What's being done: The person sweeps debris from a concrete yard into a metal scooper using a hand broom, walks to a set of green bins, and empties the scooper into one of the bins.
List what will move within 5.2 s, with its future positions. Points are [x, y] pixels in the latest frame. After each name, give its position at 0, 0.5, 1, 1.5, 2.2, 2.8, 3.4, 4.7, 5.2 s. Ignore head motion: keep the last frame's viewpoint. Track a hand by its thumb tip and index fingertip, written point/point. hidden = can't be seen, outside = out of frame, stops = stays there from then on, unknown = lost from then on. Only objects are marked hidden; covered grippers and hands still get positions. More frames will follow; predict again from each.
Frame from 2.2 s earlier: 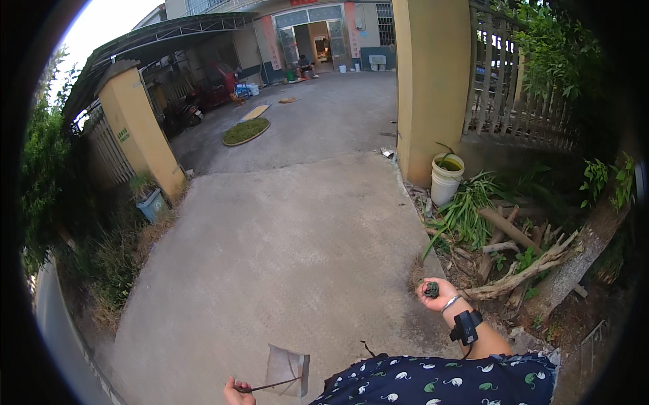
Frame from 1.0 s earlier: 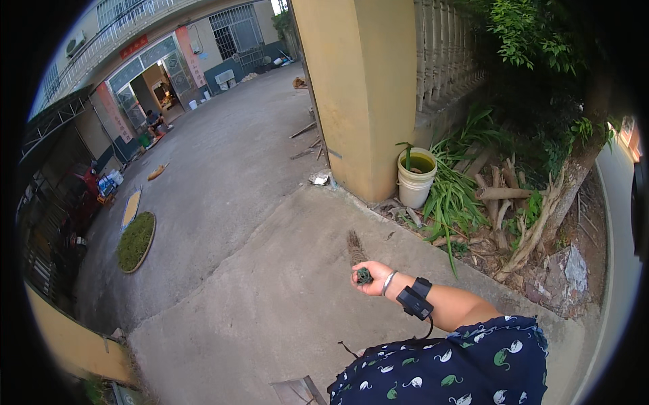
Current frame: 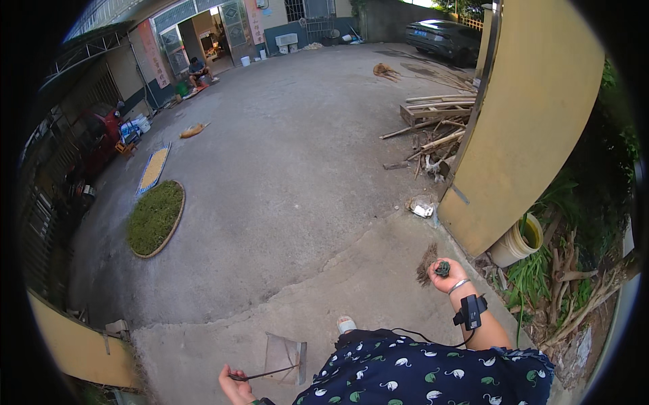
straw hand broom: [430, 267] [300, 168] [316, 138] [278, 101] [285, 82] [284, 65] [300, 61] [308, 43] [311, 39]
long-handled metal scooper: [285, 359] [245, 274] [224, 197] [221, 147] [224, 114] [238, 88] [251, 73] [273, 58] [281, 49]
left hand: [223, 365]/[227, 371] [192, 269]/[194, 273] [193, 201]/[193, 203] [192, 148]/[192, 149] [208, 111]/[208, 113] [218, 87]/[218, 88] [241, 71]/[240, 72] [259, 54]/[260, 54] [267, 45]/[267, 44]
right hand: [439, 258]/[442, 261] [325, 168]/[324, 174] [323, 135]/[324, 135] [286, 98]/[287, 101] [293, 78]/[293, 78] [291, 62]/[290, 63] [306, 57]/[305, 57] [310, 42]/[310, 43] [311, 39]/[311, 40]

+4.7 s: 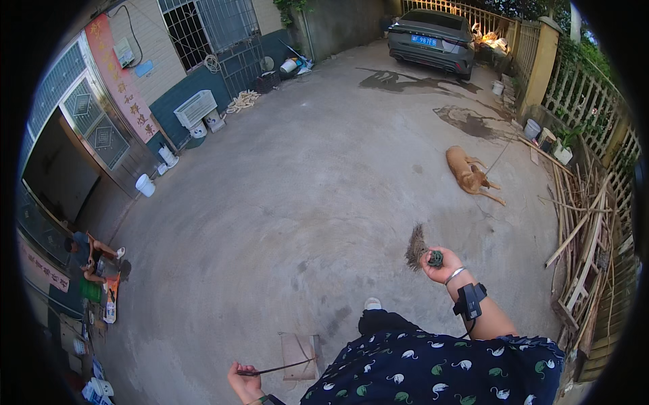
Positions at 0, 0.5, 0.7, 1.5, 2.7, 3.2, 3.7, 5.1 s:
straw hand broom: [420, 252] [355, 167] [323, 142] [323, 98] [305, 67] [281, 56] [289, 54] [280, 47]
long-handled metal scooper: [299, 356] [264, 283] [265, 266] [255, 187] [260, 121] [256, 102] [256, 84] [267, 77]
left hand: [233, 362]/[238, 368] [201, 264]/[200, 268] [195, 237]/[199, 240] [219, 142]/[219, 143] [237, 85]/[238, 85] [239, 68]/[240, 69] [244, 53]/[245, 54] [256, 54]/[255, 55]
right hand: [429, 249]/[431, 252] [359, 170]/[361, 173] [338, 143]/[339, 146] [333, 97]/[332, 97] [311, 67]/[310, 67] [289, 54]/[289, 56] [294, 55]/[294, 55] [285, 46]/[284, 47]

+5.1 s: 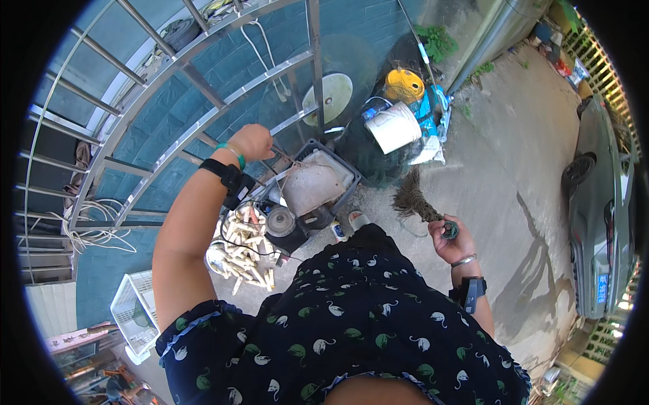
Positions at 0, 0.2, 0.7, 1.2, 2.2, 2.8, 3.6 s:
straw hand broom: [423, 207] [413, 178] [358, 154] [292, 174] [241, 233] hidden hidden
left hand: [270, 156]/[264, 151] [270, 147]/[262, 144] [258, 195]/[253, 192] [286, 330]/[279, 331] [260, 397]/[264, 395] unknown
right hand: [448, 216]/[440, 216] [437, 185]/[425, 191] [379, 143]/[370, 161] [285, 134]/[279, 157] [275, 225]/[271, 230] [222, 379]/[225, 384] outside

